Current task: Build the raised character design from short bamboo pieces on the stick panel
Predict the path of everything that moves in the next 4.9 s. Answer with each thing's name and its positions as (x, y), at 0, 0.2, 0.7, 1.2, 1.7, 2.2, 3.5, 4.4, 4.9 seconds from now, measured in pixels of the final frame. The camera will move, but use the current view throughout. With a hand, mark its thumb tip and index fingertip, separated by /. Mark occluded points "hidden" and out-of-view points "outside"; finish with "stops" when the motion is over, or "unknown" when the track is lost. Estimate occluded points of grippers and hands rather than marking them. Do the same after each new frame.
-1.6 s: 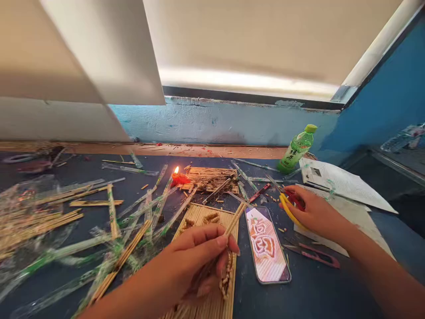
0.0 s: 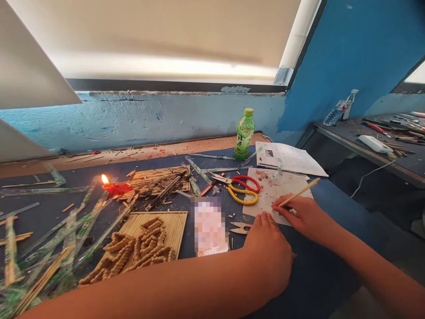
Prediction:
scissors with red and yellow handles: (238, 187) (238, 187) (238, 187) (238, 187) (238, 187) (238, 187) (237, 187) (195, 240) (193, 241)
thin bamboo stick: (297, 194) (294, 192) (286, 190) (291, 188) (308, 186) (302, 171) (130, 230) (116, 240) (122, 239)
thin bamboo stick: (298, 195) (297, 192) (290, 191) (294, 189) (310, 187) (306, 171) (134, 231) (121, 239) (125, 239)
left hand: (296, 255)/(278, 223) (293, 254)/(277, 227) (293, 255)/(278, 226) (288, 262)/(280, 232) (287, 259)/(279, 230) (281, 248)/(280, 238) (134, 231)/(156, 225) (125, 234)/(149, 229) (119, 239)/(150, 230)
right hand: (277, 208)/(272, 212) (280, 206)/(276, 209) (281, 207)/(277, 209) (281, 204)/(279, 210) (284, 202)/(281, 203) (282, 193)/(280, 196) (243, 193)/(240, 185) (174, 262)/(167, 219) (175, 255)/(162, 230)

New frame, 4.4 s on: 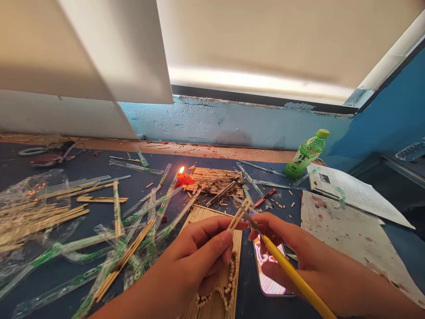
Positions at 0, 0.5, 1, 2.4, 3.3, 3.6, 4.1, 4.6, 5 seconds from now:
scissors with red and yellow handles: (278, 255) (277, 256) (280, 252) (291, 242) (286, 253) (285, 254) (284, 253) (282, 254) (280, 256)
thin bamboo stick: (226, 232) (228, 233) (223, 227) (141, 193) (224, 222) (222, 225) (220, 225) (220, 226) (223, 230)
thin bamboo stick: (230, 233) (230, 234) (229, 236) (217, 264) (244, 227) (244, 229) (244, 229) (245, 226) (247, 225)
left hand: (238, 231)/(249, 231) (236, 234)/(242, 231) (236, 228)/(241, 242) (158, 200)/(160, 220) (256, 220)/(253, 230) (255, 224)/(255, 235) (254, 224)/(254, 237) (256, 228)/(257, 235) (254, 228)/(260, 239)
right hand: (265, 272)/(249, 224) (266, 265)/(247, 234) (269, 258)/(252, 227) (277, 249)/(261, 224) (275, 262)/(256, 225) (275, 265)/(259, 242) (273, 265)/(256, 240) (271, 264)/(254, 242) (270, 265)/(262, 257)

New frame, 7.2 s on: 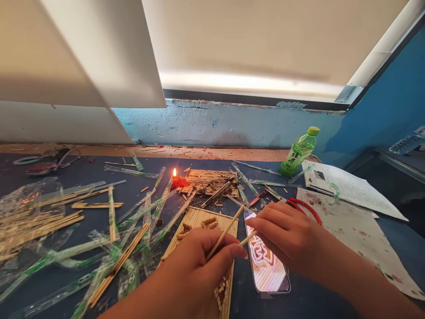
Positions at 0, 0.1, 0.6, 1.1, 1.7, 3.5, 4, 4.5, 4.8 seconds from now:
scissors with red and yellow handles: (297, 206) (297, 206) (297, 206) (297, 206) (297, 206) (286, 281) (284, 281) stops
thin bamboo stick: (219, 242) (218, 242) (216, 231) (230, 242) (261, 263) hidden hidden (247, 253) (246, 253)
thin bamboo stick: (242, 244) (242, 242) (238, 252) (234, 264) (266, 270) hidden hidden (251, 265) (251, 263)
left hand: (247, 246)/(227, 273) (247, 247)/(225, 276) (242, 231)/(244, 248) (244, 237)/(248, 269) (276, 264)/(278, 299) unknown
right hand: (260, 234)/(248, 230) (259, 238)/(253, 235) (274, 221)/(271, 231) (331, 238)/(329, 240) (283, 233)/(271, 232) (285, 315)/(259, 243) (279, 308)/(259, 256) (277, 299)/(262, 270) (273, 300)/(257, 273)

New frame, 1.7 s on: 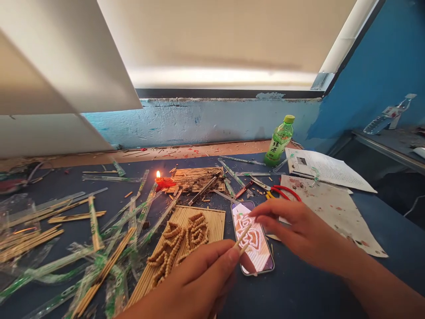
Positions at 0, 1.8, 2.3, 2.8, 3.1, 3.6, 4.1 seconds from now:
scissors with red and yellow handles: (278, 193) (262, 260) (258, 260) (259, 262) (258, 261) (253, 260) (251, 261)
thin bamboo stick: (236, 247) hidden hidden (222, 241) (220, 241) (222, 236) (223, 233)
thin bamboo stick: (240, 253) hidden hidden (225, 250) (223, 248) hidden hidden
right hand: (260, 218)/(251, 218) (262, 290)/(240, 231) (256, 285)/(239, 242) (253, 277)/(241, 254) (250, 278)/(237, 257) (248, 278)/(238, 264) (240, 282)/(236, 269)

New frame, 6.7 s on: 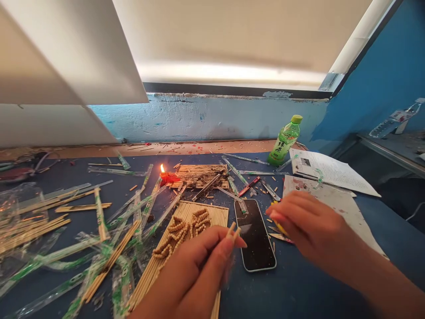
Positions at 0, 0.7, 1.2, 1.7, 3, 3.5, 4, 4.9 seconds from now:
thin bamboo stick: (227, 237) (257, 291) (281, 289) stops
thin bamboo stick: (233, 239) (269, 290) (296, 288) stops
left hand: (236, 233)/(238, 256) (276, 245)/(274, 246) (250, 224)/(244, 221) (214, 225)/(214, 229) (210, 231)/(210, 242) (210, 235)/(208, 239) (211, 237)/(204, 242) (216, 243)/(217, 249)
right hand: (278, 219)/(273, 220) (318, 218)/(311, 219) (316, 217)/(312, 220) (313, 213)/(311, 214) (213, 248)/(209, 229) (203, 257)/(202, 231) (208, 242)/(200, 232) (297, 202)/(301, 205)

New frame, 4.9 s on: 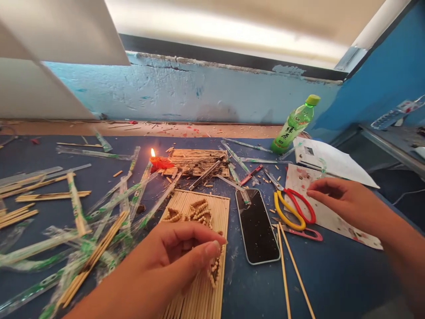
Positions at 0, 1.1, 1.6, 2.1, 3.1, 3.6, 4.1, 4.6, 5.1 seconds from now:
thin bamboo stick: (284, 271) (285, 277) (215, 276) (213, 252) (189, 249) (179, 263) (145, 198) (135, 184) (139, 185)
thin bamboo stick: (297, 270) (287, 283) (218, 280) (220, 253) (192, 252) (185, 264) (149, 202) (243, 235) (242, 243)
left hand: (222, 244)/(221, 247) (226, 250)/(225, 250) (239, 265)/(238, 303) (230, 253)/(232, 264) (203, 249)/(183, 288) (183, 285)/(192, 282) (143, 237)/(147, 240) (157, 182)/(162, 200) (157, 187)/(166, 204)
right hand: (305, 193)/(307, 195) (278, 244)/(278, 243) (223, 256)/(226, 242) (237, 231)/(238, 226) (286, 199)/(287, 190) (239, 234)/(234, 237) (224, 242)/(222, 249) (212, 263)/(202, 267) (211, 261)/(200, 265)

